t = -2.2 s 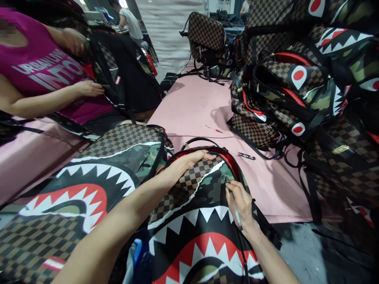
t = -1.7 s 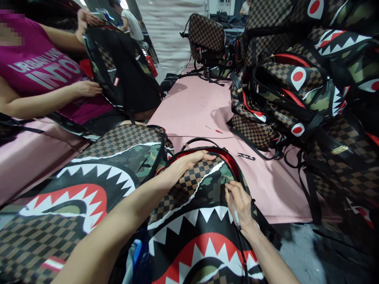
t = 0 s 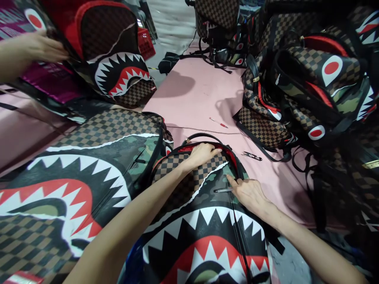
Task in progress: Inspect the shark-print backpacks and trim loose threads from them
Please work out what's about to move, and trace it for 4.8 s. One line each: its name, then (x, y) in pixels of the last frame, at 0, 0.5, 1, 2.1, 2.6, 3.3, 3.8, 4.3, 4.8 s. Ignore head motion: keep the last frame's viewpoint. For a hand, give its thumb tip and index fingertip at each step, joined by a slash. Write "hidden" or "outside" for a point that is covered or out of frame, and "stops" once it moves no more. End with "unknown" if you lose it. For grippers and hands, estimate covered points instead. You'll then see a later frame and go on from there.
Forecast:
checkered and camo shark-print backpack: (206, 225) (207, 226) (206, 226) (201, 191) (223, 266) outside outside (239, 259) (241, 271)
thin silver pen: (225, 190) (226, 191) (225, 191) (209, 124) stops
left hand: (221, 149)/(214, 155) (220, 149)/(214, 155) (221, 149)/(214, 157) (217, 149)/(214, 152) (241, 157)/(221, 166) (268, 187)/(255, 182) (257, 171)/(249, 168) (246, 163)/(240, 163) (204, 203)/(201, 189)
right hand: (233, 187)/(229, 174) (233, 187)/(229, 175) (232, 189)/(229, 176) (210, 123)/(210, 122) (260, 199)/(257, 173) (280, 233)/(267, 218) (289, 213)/(273, 206) (270, 192)/(261, 190) (256, 161)/(258, 161)

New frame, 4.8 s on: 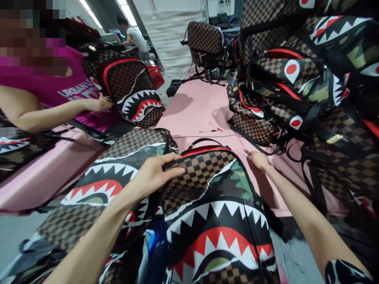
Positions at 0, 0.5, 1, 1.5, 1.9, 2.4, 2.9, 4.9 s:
checkered and camo shark-print backpack: (216, 221) (216, 239) (216, 245) (226, 243) (235, 252) (232, 232) (235, 237) (240, 239)
black thread snips: (250, 155) (285, 227) (278, 239) (307, 242) (211, 192) (236, 194) (241, 156) hidden
left hand: (188, 176)/(188, 170) outside outside (216, 243)/(211, 225) (218, 259)/(212, 233) (216, 235)/(212, 221) (221, 232)/(215, 220) (186, 228)/(203, 226)
right hand: (248, 156)/(250, 156) (275, 244)/(273, 229) (260, 250)/(265, 234) (275, 243)/(274, 229) (210, 199)/(209, 198) (231, 200)/(233, 197) (235, 164)/(233, 159) (294, 233)/(287, 225)

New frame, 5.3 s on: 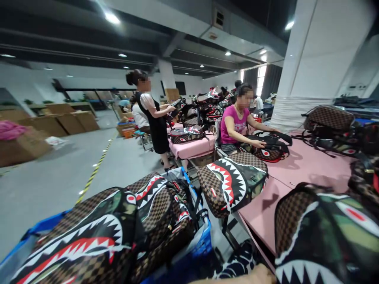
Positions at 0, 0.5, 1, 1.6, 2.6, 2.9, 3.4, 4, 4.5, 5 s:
black thread snips: hidden hidden hidden hidden hidden hidden (357, 229) outside outside outside

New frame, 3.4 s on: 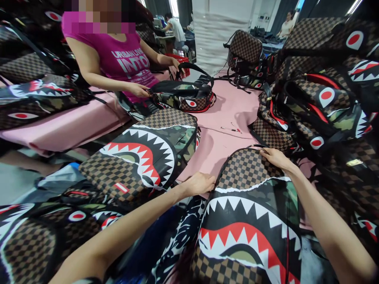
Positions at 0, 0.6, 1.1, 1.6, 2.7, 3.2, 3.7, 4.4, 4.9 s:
checkered and camo shark-print backpack: (249, 221) (247, 220) (250, 226) (252, 230) (248, 224) (242, 218) (245, 221) (244, 226) (240, 215)
black thread snips: (261, 148) (288, 158) (304, 283) (296, 261) (295, 190) stops
left hand: (212, 186)/(211, 187) (229, 174)/(233, 171) (274, 252)/(280, 253) (292, 260)/(288, 256) (258, 243)/(254, 239) (268, 242)/(261, 239) (268, 260)/(262, 259) (272, 264)/(265, 260) (264, 240)/(276, 231)
right hand: (259, 150)/(257, 151) (282, 157)/(273, 153) (289, 275)/(282, 266) (302, 277)/(281, 253) (280, 195)/(276, 188) (262, 225)/(249, 218) (263, 217)/(259, 220) unknown

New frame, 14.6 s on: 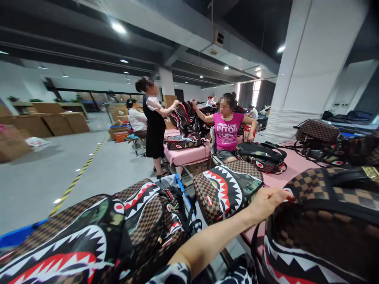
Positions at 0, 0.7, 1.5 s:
checkered and camo shark-print backpack: (323, 233) (346, 235) (322, 234)
left hand: (291, 187)/(299, 191) (300, 175)/(299, 183) (306, 183)/(303, 184)

